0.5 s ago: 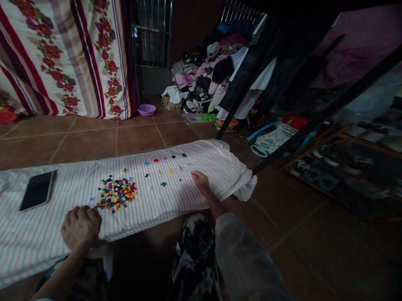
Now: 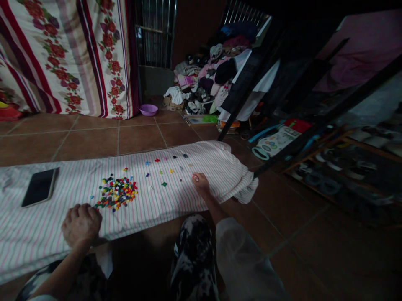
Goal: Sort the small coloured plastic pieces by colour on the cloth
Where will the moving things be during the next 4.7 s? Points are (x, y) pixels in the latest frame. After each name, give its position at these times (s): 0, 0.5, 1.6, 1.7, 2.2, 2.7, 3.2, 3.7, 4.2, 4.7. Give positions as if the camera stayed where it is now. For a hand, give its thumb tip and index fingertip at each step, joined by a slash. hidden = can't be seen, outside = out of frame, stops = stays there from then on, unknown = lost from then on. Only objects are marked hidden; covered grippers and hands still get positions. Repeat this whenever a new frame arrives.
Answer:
small orange plastic piece: hidden hidden (131, 199) (131, 199) (134, 198) (148, 198) (195, 180) (196, 178) stops
right hand: (195, 178)/(192, 175) (197, 179)/(193, 174) (133, 201)/(132, 199) (133, 200)/(132, 199) (134, 200)/(132, 201) (150, 201)/(145, 198) (196, 184)/(193, 181) (196, 178)/(195, 174) stops

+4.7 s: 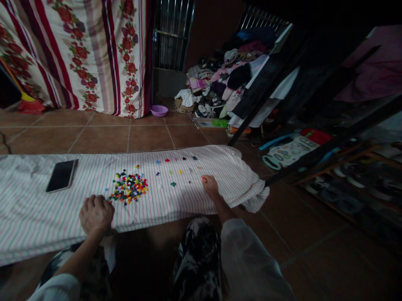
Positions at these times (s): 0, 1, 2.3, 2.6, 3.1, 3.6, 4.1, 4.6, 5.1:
small yellow plastic piece: hidden hidden hidden hidden hidden (139, 196) (149, 198) (168, 186) (183, 174)
right hand: (205, 181)/(201, 178) (204, 181)/(200, 177) (194, 185)/(189, 180) (187, 187)/(184, 183) (150, 202)/(144, 199) (141, 198)/(139, 196) (150, 200)/(148, 199) (168, 189)/(167, 189) (184, 177)/(182, 176)

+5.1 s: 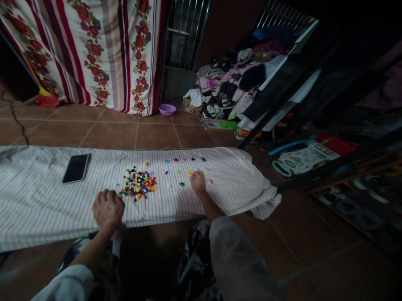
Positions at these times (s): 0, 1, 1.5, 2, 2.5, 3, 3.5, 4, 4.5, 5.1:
small orange plastic piece: hidden hidden (153, 189) (156, 189) (171, 200) (207, 191) (215, 184) stops
right hand: (193, 177)/(191, 176) (172, 186)/(168, 184) (153, 192)/(154, 190) (157, 192)/(156, 192) (170, 200)/(169, 198) (207, 193)/(204, 191) (218, 185)/(215, 183) (216, 184)/(213, 181) (212, 184)/(210, 180) (178, 194)/(174, 191)

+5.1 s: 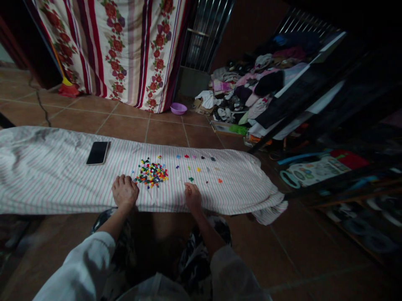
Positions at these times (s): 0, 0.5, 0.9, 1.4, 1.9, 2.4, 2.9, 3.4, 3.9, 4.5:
small dark brown plastic piece: hidden hidden hidden (166, 175) (165, 174) (180, 177) (206, 184) stops
right hand: (188, 188)/(184, 185) (169, 183)/(167, 176) (168, 180)/(165, 177) (167, 177)/(164, 175) (165, 177)/(162, 175) (180, 180)/(178, 177) (208, 186)/(205, 183) (209, 186)/(208, 182) stops

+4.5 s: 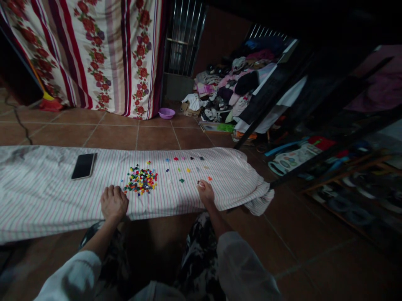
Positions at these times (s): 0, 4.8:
left hand: (123, 192)/(119, 187) (131, 208)/(127, 208)

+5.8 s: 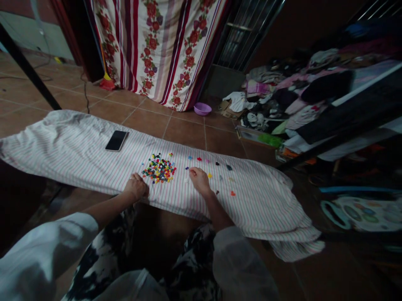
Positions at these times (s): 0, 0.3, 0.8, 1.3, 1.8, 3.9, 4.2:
small grey plastic piece: hidden hidden hidden (166, 177) (170, 174) (232, 169) (232, 169)
right hand: (192, 173)/(189, 172) (173, 179)/(170, 179) (168, 182)/(165, 179) (168, 181)/(165, 179) (171, 179)/(167, 176) (234, 170)/(230, 167) (235, 170)/(231, 166)

